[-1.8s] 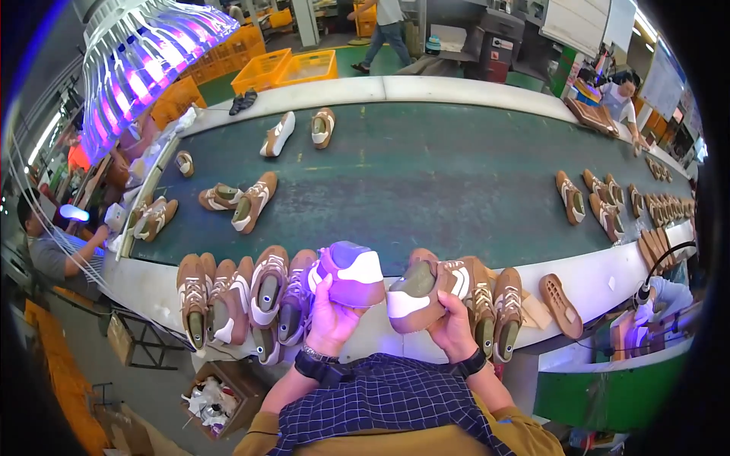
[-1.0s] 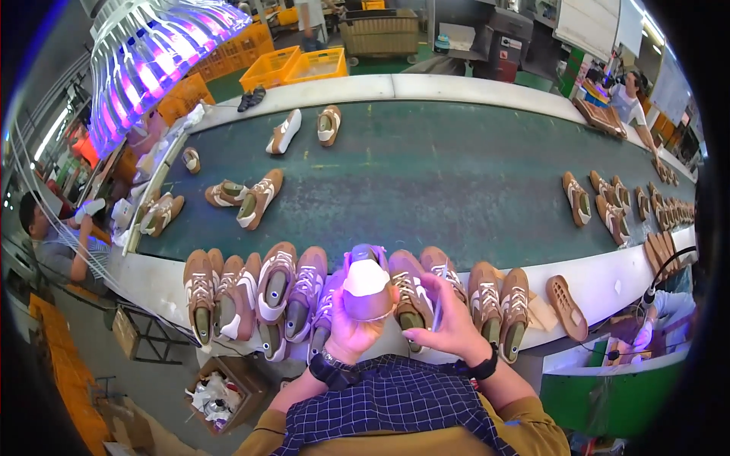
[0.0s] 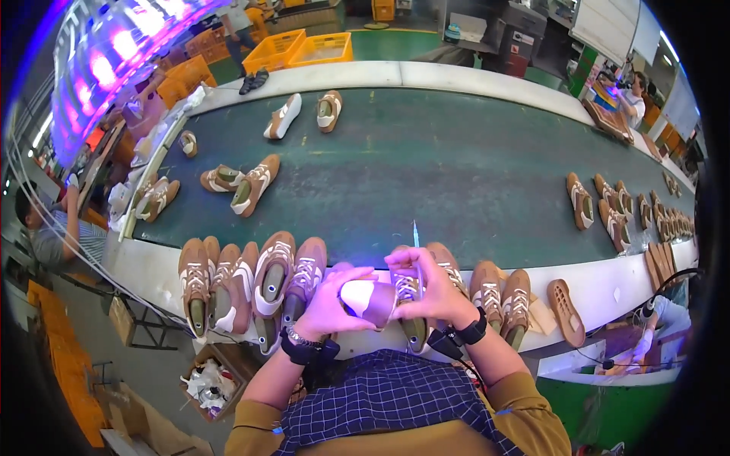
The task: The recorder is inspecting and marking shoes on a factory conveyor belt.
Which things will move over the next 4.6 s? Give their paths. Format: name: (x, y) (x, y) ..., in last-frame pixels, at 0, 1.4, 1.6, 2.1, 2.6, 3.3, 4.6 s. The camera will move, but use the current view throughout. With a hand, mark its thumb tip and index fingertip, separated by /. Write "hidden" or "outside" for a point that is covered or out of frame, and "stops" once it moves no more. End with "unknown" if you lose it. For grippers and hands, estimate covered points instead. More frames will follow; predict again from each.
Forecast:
brown and white sneaker: (365, 300) (382, 294) (380, 294) (365, 291) (331, 284) (318, 280) (330, 290)
thin blue marking pen: (417, 253) (453, 250) (442, 249) (421, 241) (377, 226) (365, 230) (391, 246)
left hand: (375, 326)/(370, 272) (390, 323)/(387, 287) (385, 318)/(384, 290) (369, 312)/(370, 289) (344, 311)/(333, 280) (331, 307)/(318, 275) (341, 314)/(324, 271)
right hand: (392, 315)/(396, 258) (417, 269)/(411, 267) (408, 271)/(403, 269) (392, 263)/(386, 264) (349, 250)/(348, 253) (336, 252)/(335, 256) (353, 263)/(350, 266)

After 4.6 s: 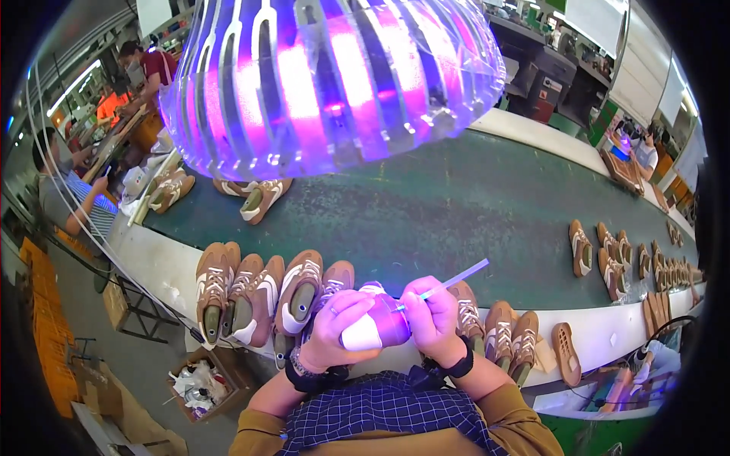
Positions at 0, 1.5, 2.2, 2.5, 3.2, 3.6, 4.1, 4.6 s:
thin blue marking pen: (445, 284) (458, 299) (461, 310) (460, 317) (450, 334) (470, 299) (459, 292) (459, 300)
left hand: (379, 342)/(374, 301) (391, 347)/(379, 297) (393, 344)/(381, 295) (394, 339)/(378, 293) (392, 332)/(378, 291) (393, 343)/(385, 295) (391, 351)/(389, 302) (390, 353)/(388, 304)
right hand: (407, 297)/(402, 298) (416, 303)/(414, 303) (420, 307)/(419, 308) (419, 311)/(418, 313) (413, 326)/(413, 325) (432, 305)/(430, 309) (420, 301)/(418, 303) (420, 309)/(418, 311)

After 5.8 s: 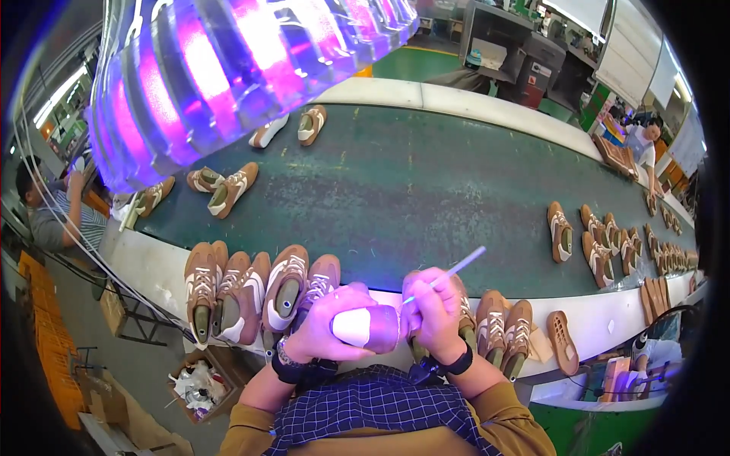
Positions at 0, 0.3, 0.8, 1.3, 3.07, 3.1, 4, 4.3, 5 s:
brown and white sneaker: (366, 324) (365, 324) (391, 299) (337, 322) (307, 285) (307, 286) (317, 280) stops
brown and white sneaker: (413, 285) (413, 285) (413, 285) (413, 285) (431, 284) stops
thin blue marking pen: (445, 275) (435, 286) hidden hidden hidden hidden hidden hidden hidden
left hand: (374, 352)/(379, 307) (366, 348)/(373, 304) (388, 357)/(403, 324) (308, 330)/(361, 306) (292, 293)/(303, 277) (292, 292)/(304, 277) (304, 285)/(317, 270) stops
right hand: (411, 288)/(403, 289) (417, 284)/(403, 291) (413, 305)/(385, 306) (400, 317)/(418, 281) (446, 284)/(431, 270) (446, 283)/(431, 270) (446, 282)/(432, 270) (445, 280)/(432, 269) (444, 284)/(430, 275)

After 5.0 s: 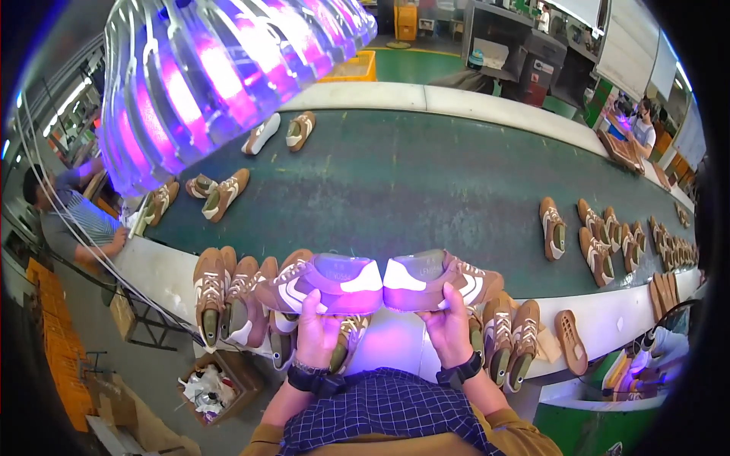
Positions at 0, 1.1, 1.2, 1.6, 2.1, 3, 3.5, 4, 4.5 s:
brown and white sneaker: (324, 285) (324, 292) (338, 298) (265, 212) (263, 221) stops
brown and white sneaker: (439, 283) (448, 291) (445, 300) (428, 316) (343, 150) (334, 144) stops
brown and white sneaker: (552, 228) (552, 228) (552, 228) (552, 228) (552, 228) (555, 220) (544, 227) (476, 287) (416, 323)
brown and white sneaker: (349, 336) (349, 336) (349, 336) (349, 336) (349, 336) (349, 336) (349, 336) (349, 336) (360, 323)
left hand: (314, 289)/(325, 276) (319, 299)/(318, 280) (318, 297)/(324, 281) (256, 236)/(274, 240) (300, 284)/(315, 281) (348, 317)/(348, 323) (374, 315)/(377, 313) (392, 295)/(415, 280) (364, 329)/(350, 307)
right hand: (449, 285)/(435, 276) (451, 299)/(444, 283) (456, 307)/(443, 285) (447, 321)/(421, 320) (365, 155)/(355, 161) (546, 237)/(556, 237) (529, 245)/(528, 245) (452, 321)/(445, 302) (440, 322)/(402, 317)

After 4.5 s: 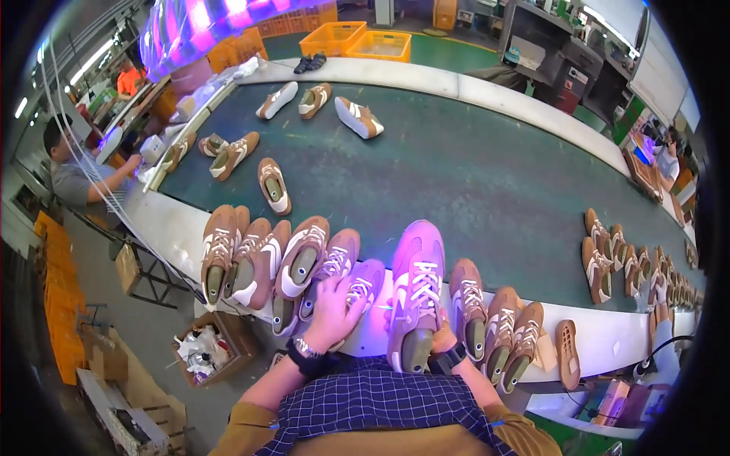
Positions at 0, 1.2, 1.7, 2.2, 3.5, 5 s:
brown and white sneaker: (416, 296) (486, 280) (490, 281) (492, 284) (495, 294) (449, 281)
brown and white sneaker: (359, 292) (376, 273) (372, 257) (379, 255) (380, 261) (399, 298)
left hand: (362, 302)/(351, 278) (370, 273)/(377, 253) (368, 255)/(378, 243) (378, 253)/(386, 243) (384, 261)/(385, 246) (389, 321)/(396, 268)
right hand: (439, 306)/(402, 297) (495, 294)/(478, 273) (495, 288)/(481, 275) (496, 290)/(481, 278) (493, 300)/(481, 289) (413, 328)/(426, 287)

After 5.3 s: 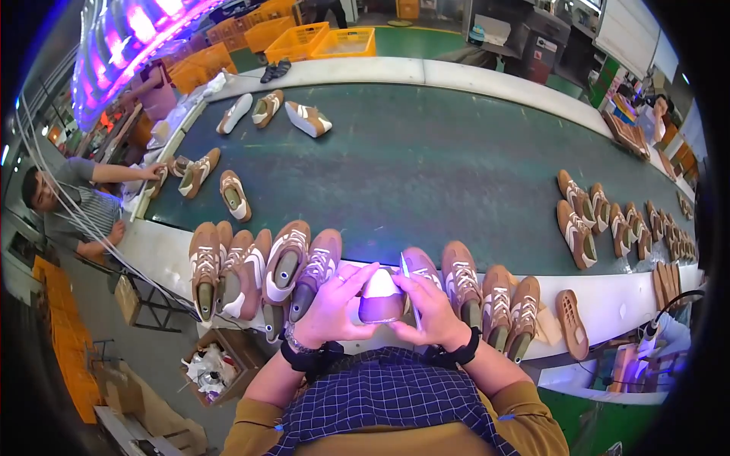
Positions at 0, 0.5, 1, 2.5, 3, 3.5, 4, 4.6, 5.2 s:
brown and white sneaker: (381, 296) (387, 289) (385, 294) (387, 290) (393, 306) (398, 317) (404, 299) (416, 298) (422, 294)
thin blue marking pen: (408, 282) (416, 280) (395, 275) (426, 270) (388, 257) (398, 260) (406, 247) (417, 246) (427, 244)
left hand: (377, 321)/(379, 263) (387, 314)/(382, 258) (396, 322)/(369, 264) (384, 324)/(374, 259) (406, 339)/(396, 271) (412, 341)/(405, 283) (420, 328)/(413, 265) (429, 330)/(423, 267) (431, 325)/(430, 269)
right hand: (393, 323)/(398, 277) (402, 315)/(403, 272) (405, 311)/(401, 276) (411, 304)/(407, 272) (394, 324)/(383, 270) (397, 328)/(391, 279) (408, 302)/(402, 267) (400, 330)/(409, 269) (408, 317)/(419, 267)

